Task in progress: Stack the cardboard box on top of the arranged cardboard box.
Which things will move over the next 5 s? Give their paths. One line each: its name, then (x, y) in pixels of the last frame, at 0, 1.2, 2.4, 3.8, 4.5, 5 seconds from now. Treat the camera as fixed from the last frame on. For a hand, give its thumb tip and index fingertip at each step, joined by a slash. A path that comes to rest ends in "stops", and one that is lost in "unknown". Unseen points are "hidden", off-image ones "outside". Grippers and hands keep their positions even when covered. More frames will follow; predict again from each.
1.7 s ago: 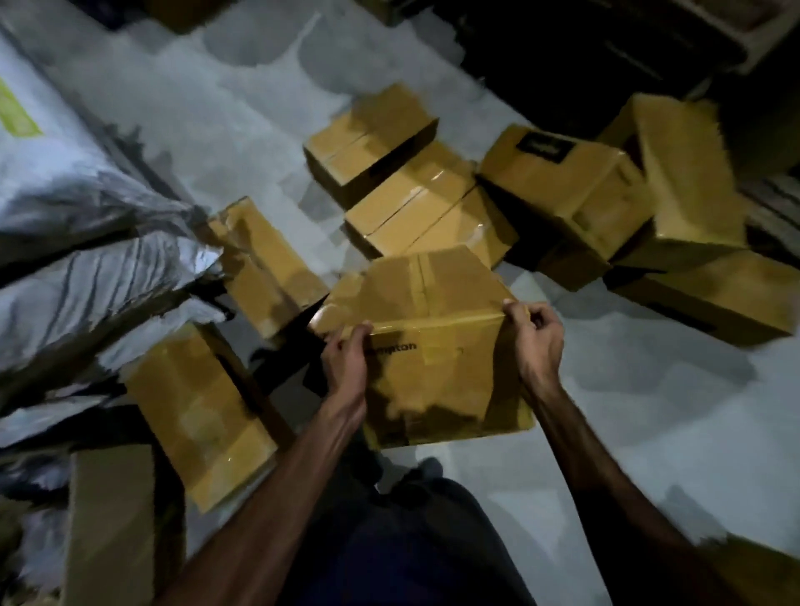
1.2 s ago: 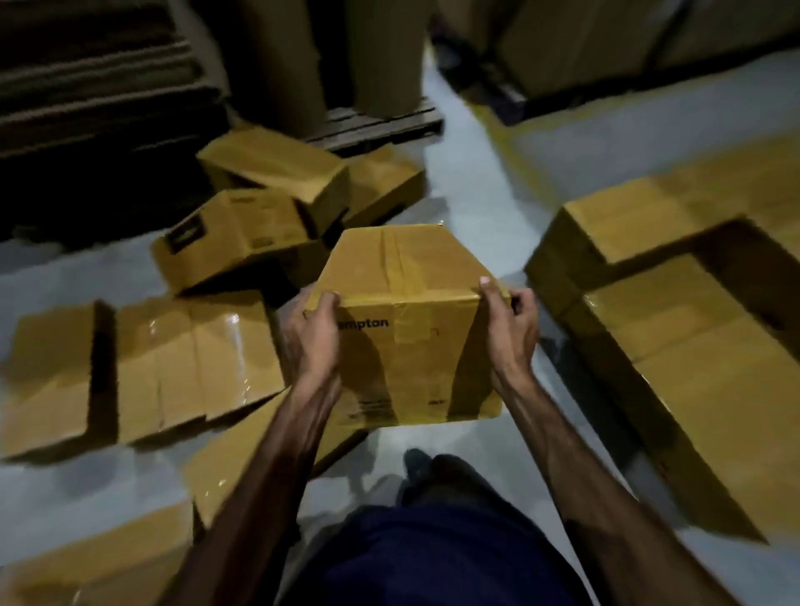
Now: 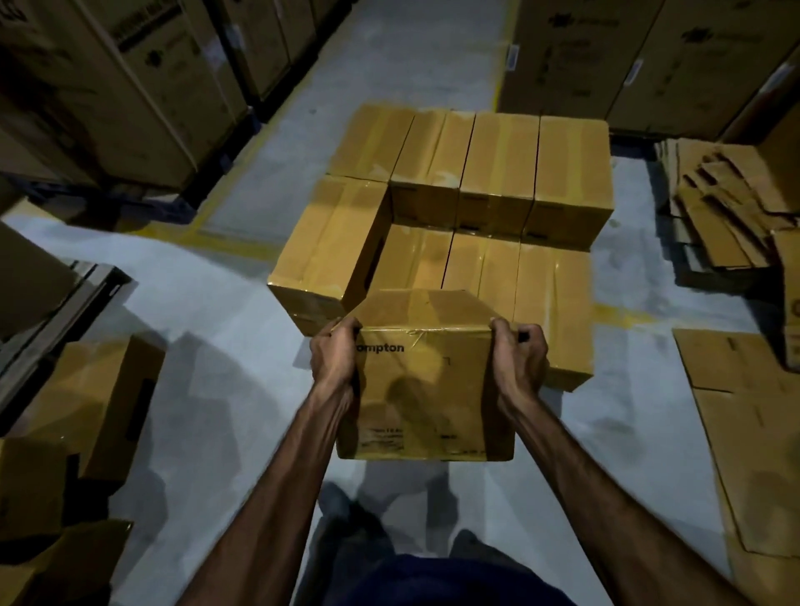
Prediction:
taped brown cardboard box: (425, 369) (403, 250) (405, 239) stops
left hand: (357, 320)/(363, 324) (355, 297)/(354, 284) (356, 286)/(354, 289) (358, 317)/(353, 321) (347, 304)/(348, 306) (344, 294)/(345, 295)
right hand: (499, 317)/(508, 330) (431, 311)/(444, 301) (429, 307)/(437, 293) (425, 310)/(432, 299) (424, 303)/(421, 291) (428, 297)/(430, 296)

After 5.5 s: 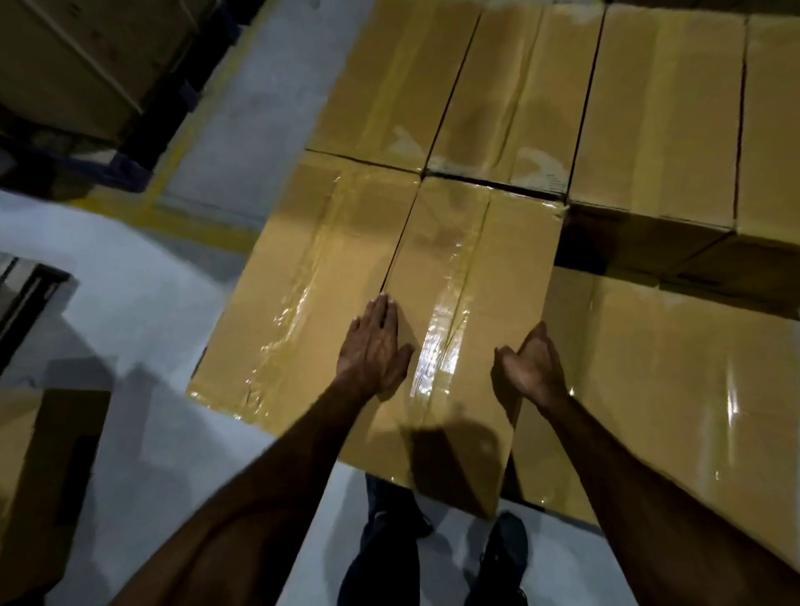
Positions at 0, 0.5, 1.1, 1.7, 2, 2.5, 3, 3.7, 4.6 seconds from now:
left hand: (411, 342)/(387, 299) (434, 279)/(409, 241) (453, 249)/(424, 209) stops
right hand: (501, 347)/(532, 330) (503, 291)/(558, 272) (494, 269)/(553, 225) (509, 238)/(567, 207) (498, 204)/(533, 168) (500, 202)/(524, 185) stops

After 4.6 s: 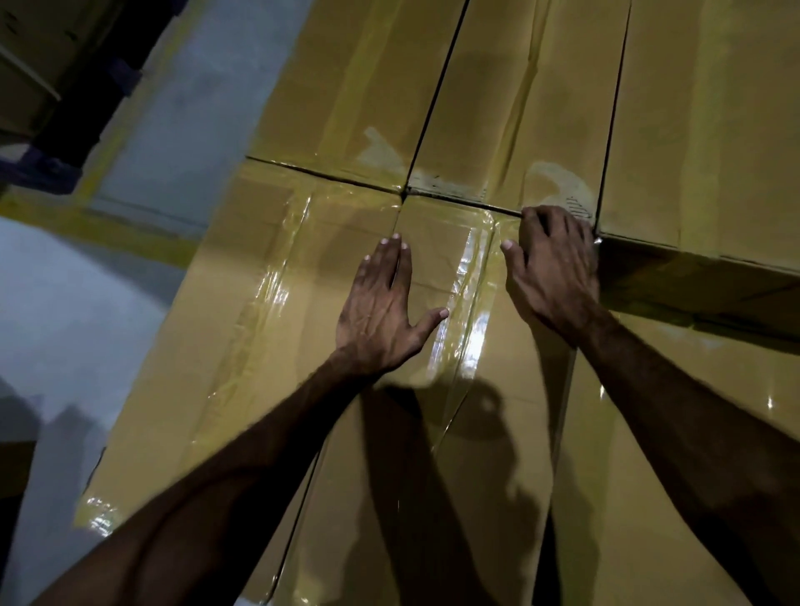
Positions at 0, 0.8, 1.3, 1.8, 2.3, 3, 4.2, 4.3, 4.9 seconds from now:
taped brown cardboard box: (450, 381) (422, 357) stops
left hand: (445, 305)/(398, 246) outside/(358, 550) unknown
right hand: (509, 242)/(530, 213) (637, 581)/(659, 492) unknown

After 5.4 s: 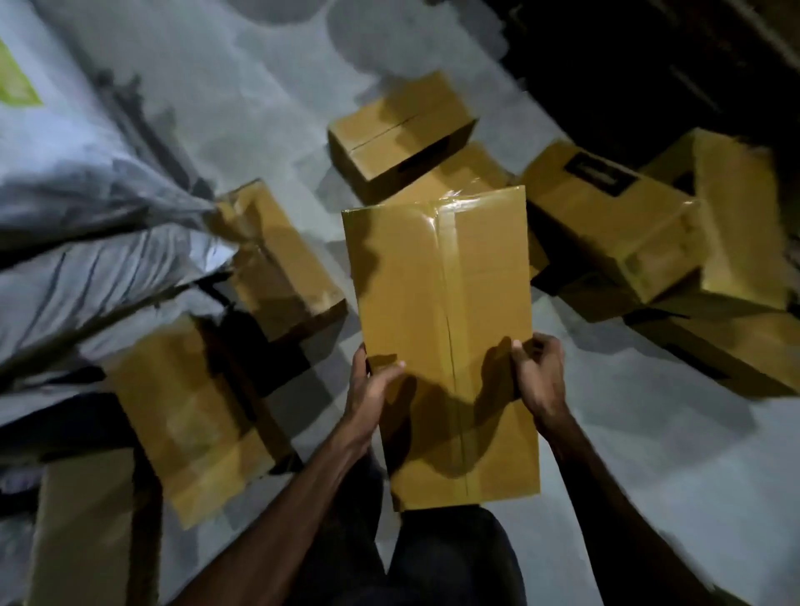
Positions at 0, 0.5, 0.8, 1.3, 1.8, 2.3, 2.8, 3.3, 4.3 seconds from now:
taped brown cardboard box: (448, 347) (693, 481) outside outside outside outside outside outside outside
left hand: (405, 361)/(380, 339) (662, 444)/(598, 351) outside outside outside outside outside outside outside
right hand: (515, 340)/(528, 338) (783, 543)/(793, 537) outside outside unknown

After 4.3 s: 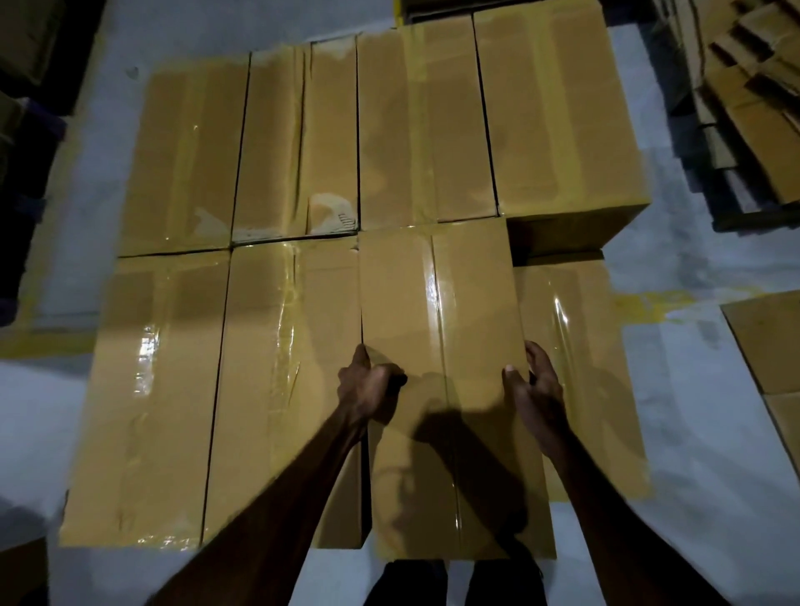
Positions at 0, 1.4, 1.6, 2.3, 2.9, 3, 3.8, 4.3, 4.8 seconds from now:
left hand: (399, 377)/(377, 360) (394, 379)/(374, 360) (395, 377)/(371, 357) (387, 403)/(371, 374) (389, 460)/(367, 416) (389, 462)/(367, 416) (391, 439)/(361, 398) (412, 317)/(366, 285) (442, 248)/(412, 213)
right hand: (509, 366)/(528, 339) (504, 368)/(521, 332) (503, 366)/(519, 330) (500, 374)/(516, 339) (504, 434)/(514, 393) (506, 430)/(517, 387) (502, 385)/(506, 345) (492, 290)/(494, 261) (483, 267)/(499, 233)

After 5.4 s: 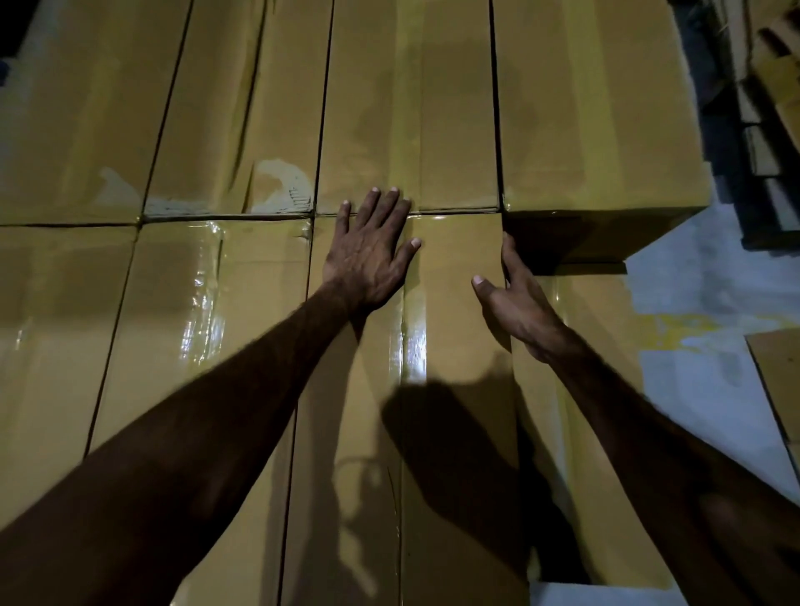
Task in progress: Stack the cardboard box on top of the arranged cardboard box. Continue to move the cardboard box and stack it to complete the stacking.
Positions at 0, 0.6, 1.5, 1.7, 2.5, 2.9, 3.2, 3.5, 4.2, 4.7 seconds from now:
taped brown cardboard box: (406, 400) (410, 396) (427, 349) (427, 337) (436, 302) (399, 312) stops
left hand: (415, 236)/(401, 198) (410, 236)/(403, 201) (332, 560)/(302, 505) outside/(290, 569) outside/(289, 592) outside unknown
right hand: (475, 274)/(506, 230) (475, 275)/(510, 237) (494, 522)/(520, 480) (494, 571)/(515, 525) outside/(512, 565) outside unknown

